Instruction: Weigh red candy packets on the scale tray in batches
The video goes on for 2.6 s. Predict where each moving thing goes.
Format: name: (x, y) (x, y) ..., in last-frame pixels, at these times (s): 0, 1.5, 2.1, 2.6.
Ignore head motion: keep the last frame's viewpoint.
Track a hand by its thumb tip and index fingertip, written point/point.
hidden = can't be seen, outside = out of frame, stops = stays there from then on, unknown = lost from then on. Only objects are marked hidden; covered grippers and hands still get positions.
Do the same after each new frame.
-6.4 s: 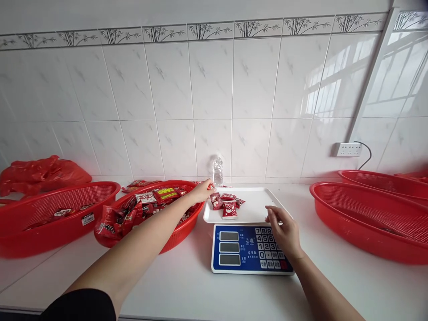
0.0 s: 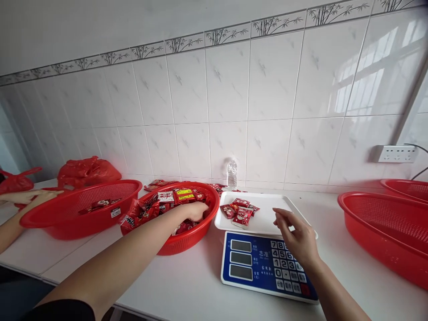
left hand: (199, 222)/(206, 221) (255, 208)/(258, 207) (249, 199)/(247, 191) (253, 213)/(254, 204)
right hand: (278, 216)/(273, 212) (271, 220)/(265, 214) stops

